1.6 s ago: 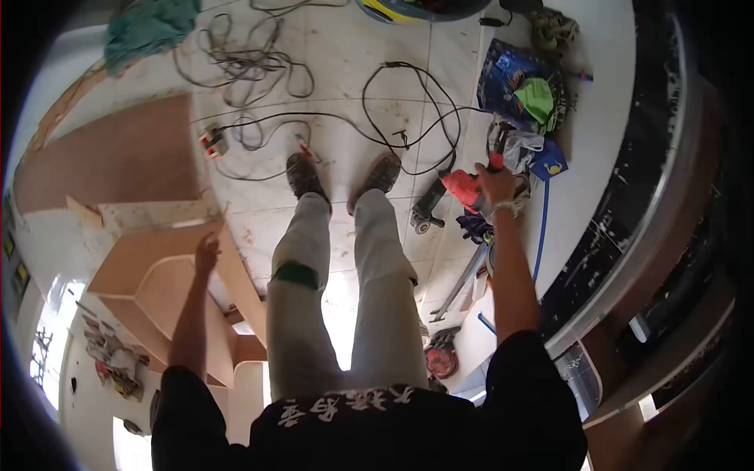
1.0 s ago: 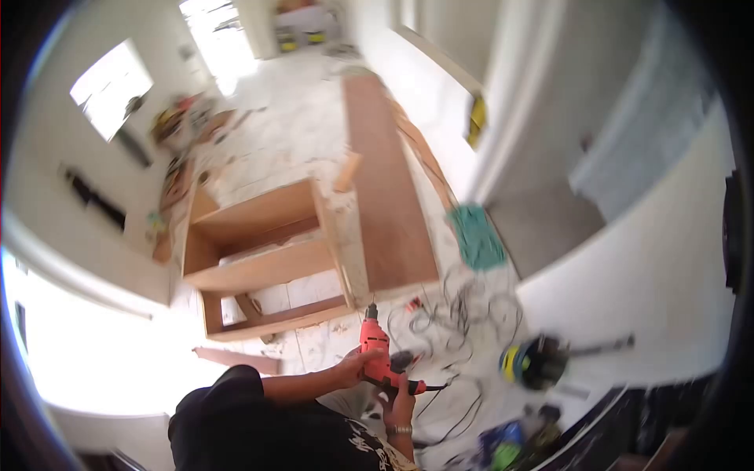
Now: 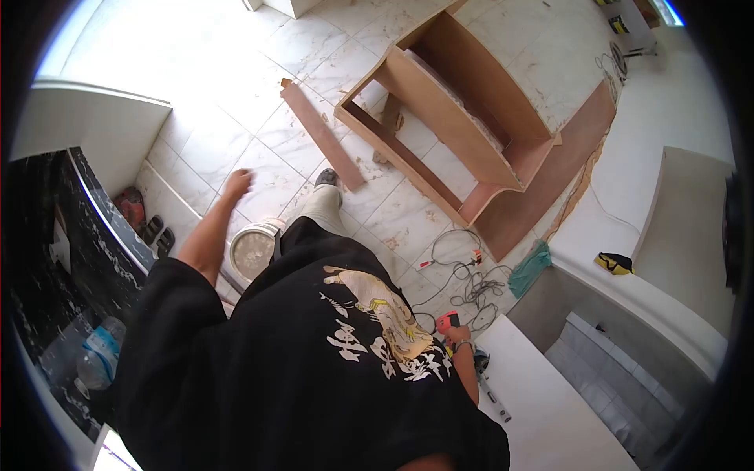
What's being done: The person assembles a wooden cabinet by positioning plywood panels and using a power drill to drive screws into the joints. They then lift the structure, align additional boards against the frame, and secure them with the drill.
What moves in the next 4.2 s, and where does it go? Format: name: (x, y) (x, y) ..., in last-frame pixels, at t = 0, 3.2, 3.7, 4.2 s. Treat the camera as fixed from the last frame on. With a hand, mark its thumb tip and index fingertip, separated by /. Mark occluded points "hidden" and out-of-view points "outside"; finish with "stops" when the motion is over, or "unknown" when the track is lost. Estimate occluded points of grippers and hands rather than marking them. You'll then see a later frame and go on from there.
red power drill: (448, 325) hidden hidden (358, 110)

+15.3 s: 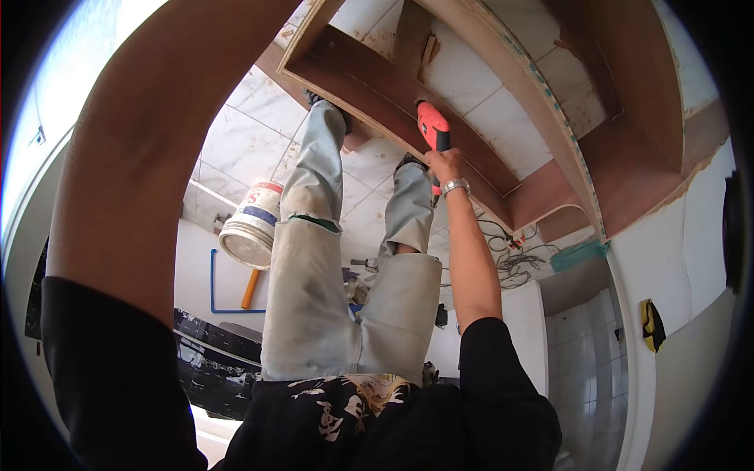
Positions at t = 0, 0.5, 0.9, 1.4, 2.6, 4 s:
red power drill: hidden hidden (474, 191) (469, 226) (384, 240) (401, 309)
plywood cabinet frame: (518, 80) (518, 80) (518, 80) (519, 85) (507, 72) (494, 100)

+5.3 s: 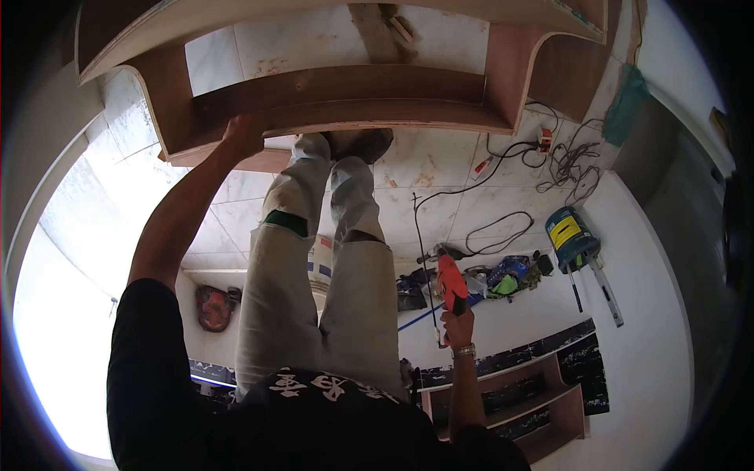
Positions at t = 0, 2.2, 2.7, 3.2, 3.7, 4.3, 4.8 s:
red power drill: (451, 284) (438, 107) (439, 104) (439, 102) (424, 98) (437, 101) (416, 88)
plywood cabinet frame: (342, 35) (432, 6) stops
left hand: (259, 136)/(270, 126) outside unknown
right hand: (444, 314)/(449, 302) (461, 134)/(457, 100) unknown

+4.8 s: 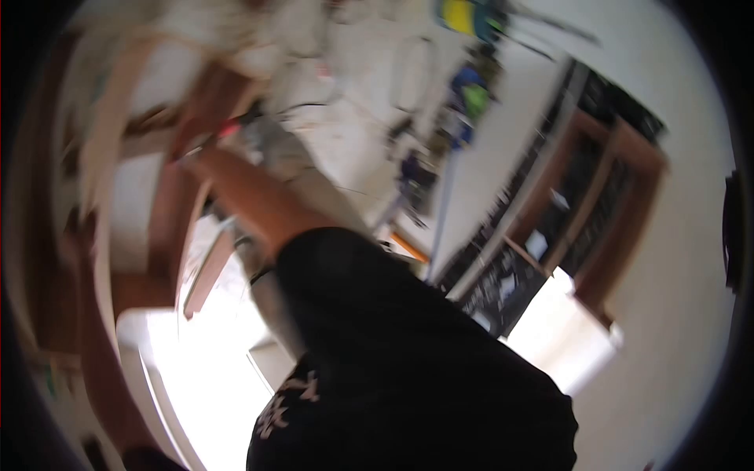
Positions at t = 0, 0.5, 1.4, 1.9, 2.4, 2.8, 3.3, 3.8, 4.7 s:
red power drill: (188, 150) (193, 149) hidden hidden (225, 91) (225, 89) (223, 87) (217, 86) (211, 90)
left hand: (91, 212)/(78, 206) (96, 239)/(86, 225) unknown
right hand: (192, 154)/(182, 147) (214, 145)/(197, 135) unknown

